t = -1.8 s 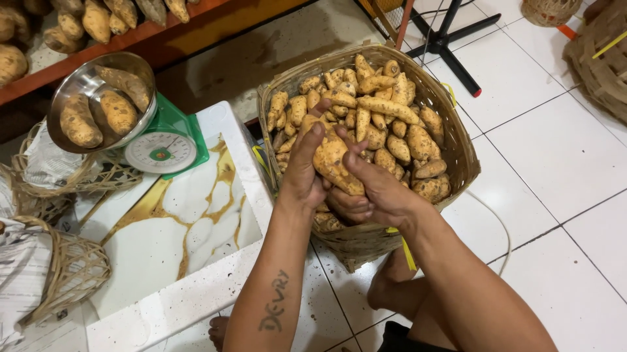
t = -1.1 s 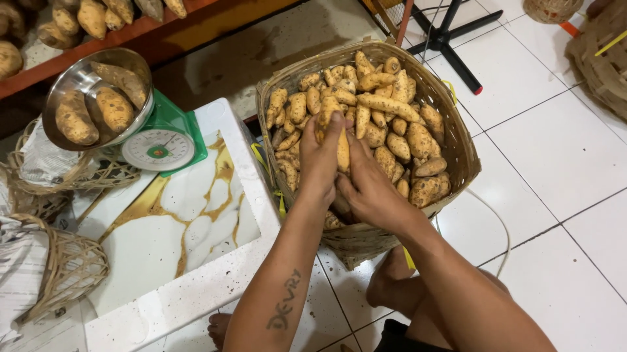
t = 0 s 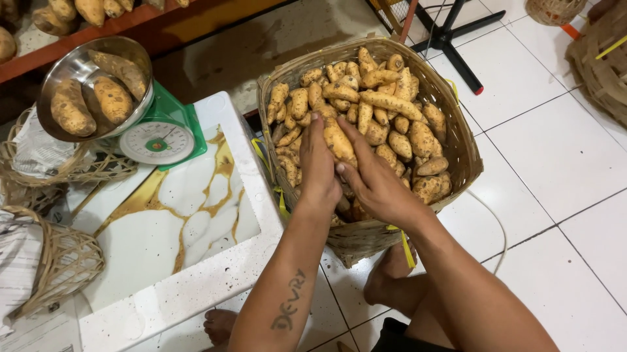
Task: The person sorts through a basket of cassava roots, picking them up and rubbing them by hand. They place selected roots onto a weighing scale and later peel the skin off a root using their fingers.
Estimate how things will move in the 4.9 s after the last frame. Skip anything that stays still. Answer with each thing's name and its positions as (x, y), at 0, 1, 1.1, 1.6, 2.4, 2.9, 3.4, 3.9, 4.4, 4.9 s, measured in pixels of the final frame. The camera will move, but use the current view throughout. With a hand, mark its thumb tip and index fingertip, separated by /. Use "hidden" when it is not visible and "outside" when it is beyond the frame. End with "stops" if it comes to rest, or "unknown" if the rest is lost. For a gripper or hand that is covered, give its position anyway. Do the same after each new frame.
large yellow-brown cassava root: (337, 139) (381, 167) (382, 165) (365, 144) (341, 126) (335, 151) (371, 175) (363, 171) (370, 163) (375, 157)
left hand: (313, 111)/(317, 118) (360, 148)/(384, 156) (360, 144)/(386, 150) (345, 140)/(363, 139) (345, 123)/(338, 120) (325, 141)/(340, 147) (357, 151)/(358, 130) (354, 154)/(368, 161) (361, 159)/(373, 171) (377, 164)/(375, 171)
right hand: (343, 166)/(337, 118) (396, 118)/(369, 142) (400, 114)/(369, 139) (370, 130)/(364, 121) (366, 149)/(353, 136) (335, 160)/(336, 113) (394, 111)/(362, 119) (370, 120)/(348, 124) (382, 118)/(360, 130) (372, 125)/(365, 123)

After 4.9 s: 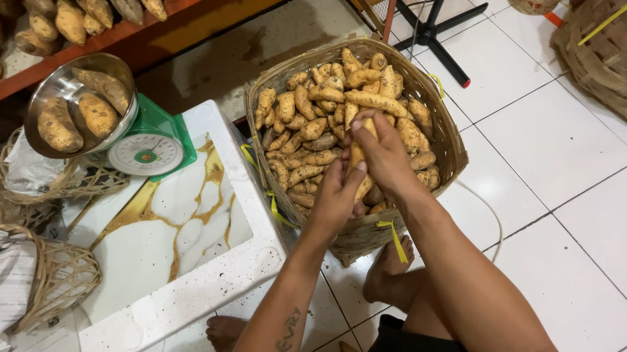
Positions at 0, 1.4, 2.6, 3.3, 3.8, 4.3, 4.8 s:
large yellow-brown cassava root: (361, 156) (337, 130) (364, 156) (331, 149) (374, 162) (332, 152) (324, 144)
left hand: (362, 162)/(362, 170) (334, 111)/(334, 113) (366, 153)/(366, 144) (322, 126)/(336, 130) (385, 163)/(370, 150) (298, 111)/(296, 123) (312, 116)/(303, 116)
right hand: (355, 124)/(349, 123) (344, 136)/(331, 138) (366, 111)/(345, 137) (331, 165)/(329, 129) (378, 117)/(363, 111) (332, 166)/(329, 140) (352, 131)/(329, 146)

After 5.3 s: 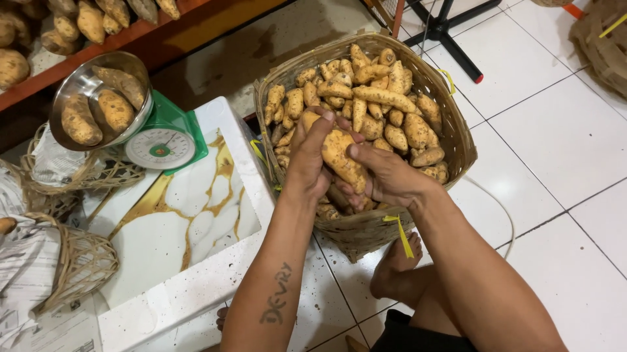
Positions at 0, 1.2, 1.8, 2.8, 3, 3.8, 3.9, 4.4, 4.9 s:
large yellow-brown cassava root: (337, 153) (348, 146) (355, 156) (329, 134) (347, 146) (373, 150) (350, 136) (342, 117) (337, 132)
left hand: (328, 114)/(324, 113) (355, 119)/(347, 117) (360, 128)/(351, 108) (317, 128)/(327, 123) (336, 141)/(345, 136) (395, 169)/(360, 128) (365, 146)/(337, 116) (340, 116)/(318, 106) (322, 93)/(332, 96)
right hand: (349, 143)/(337, 165) (341, 183)/(349, 144) (377, 116)/(346, 120) (335, 145)/(322, 114) (336, 137)/(333, 109) (406, 94)/(389, 105) (374, 101)/(364, 103) (354, 134)/(354, 108) (338, 154)/(333, 132)

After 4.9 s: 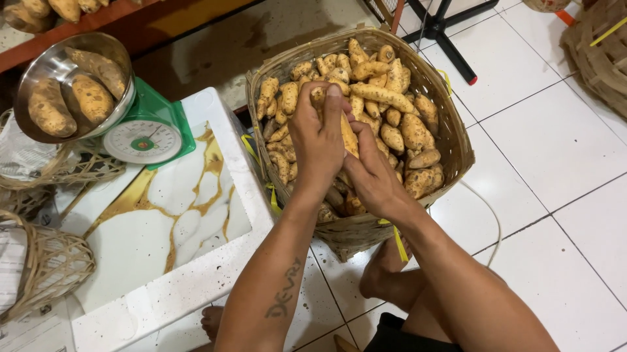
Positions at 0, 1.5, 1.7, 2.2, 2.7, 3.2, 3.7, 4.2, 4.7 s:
large yellow-brown cassava root: (343, 130) (337, 129) (329, 123) (362, 148) (370, 152) (342, 147) (347, 153) (365, 152) (352, 123)
left hand: (330, 88)/(339, 91) (321, 116)/(318, 101) (310, 113)/(313, 100) (361, 157)/(356, 127) (376, 170)/(376, 147) (321, 111)/(336, 108) (354, 118)/(355, 108) (380, 131)/(362, 88) (353, 113)/(329, 101)
right hand: (343, 153)/(337, 130) (348, 148)/(348, 102) (339, 162)/(340, 118) (361, 129)/(348, 119) (383, 116)/(376, 107) (366, 141)/(343, 151) (343, 190)/(348, 157) (398, 126)/(339, 133) (382, 121)/(358, 105)

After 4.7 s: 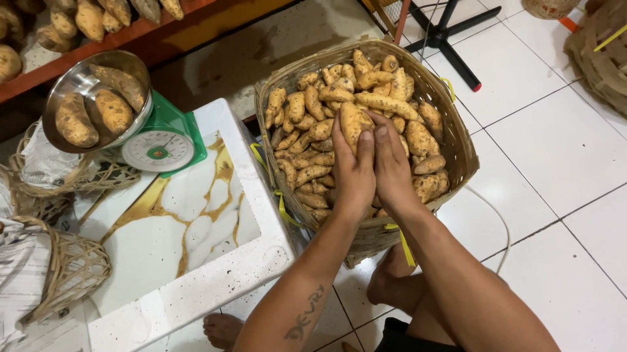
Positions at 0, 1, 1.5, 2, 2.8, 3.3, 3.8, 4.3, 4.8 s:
large yellow-brown cassava root: (355, 130) (387, 158) (344, 151) (334, 140) (338, 149) (362, 149) (321, 133) (368, 180) (318, 129)
left hand: (355, 121)/(333, 110) (399, 170)/(382, 150) (308, 131)/(321, 136) (320, 125)/(337, 124) (344, 135)/(343, 133) (360, 157)/(354, 132) (310, 117)/(311, 127) (348, 153)/(363, 149) (307, 118)/(302, 118)
right hand: (383, 129)/(360, 113) (400, 110)/(389, 110) (341, 161)/(354, 137) (337, 147)/(331, 116) (347, 148)/(344, 109) (370, 129)/(364, 103) (318, 179)/(326, 134) (373, 116)/(348, 121) (324, 181)/(327, 138)

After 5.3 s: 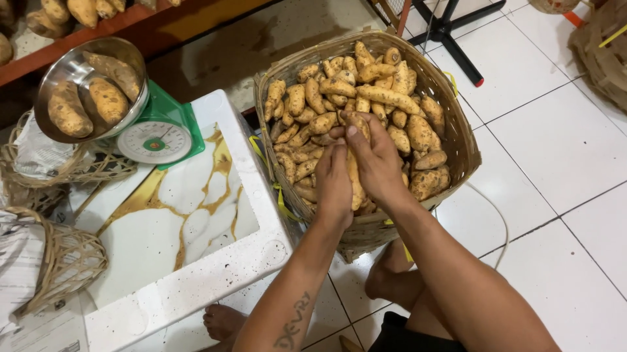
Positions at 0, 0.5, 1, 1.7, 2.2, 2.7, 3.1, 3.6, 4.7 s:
large yellow-brown cassava root: (355, 166) (368, 158) (351, 162) (336, 133) (343, 136) (342, 138) (350, 140) (352, 138) (348, 110)
left hand: (340, 143)/(352, 147) (392, 178)/(373, 145) (377, 148)/(367, 152) (337, 119)/(343, 117) (334, 108)/(348, 116) (344, 103)/(350, 110) (366, 126)/(368, 107) (368, 117)/(363, 123) (366, 118)/(350, 109)
right hand: (350, 126)/(341, 111) (372, 113)/(362, 105) (367, 135)/(345, 122) (358, 144)/(341, 143) (351, 141)/(335, 153) (350, 188)/(345, 132) (347, 189)/(334, 166) (343, 182)/(352, 173) (371, 130)/(364, 95)

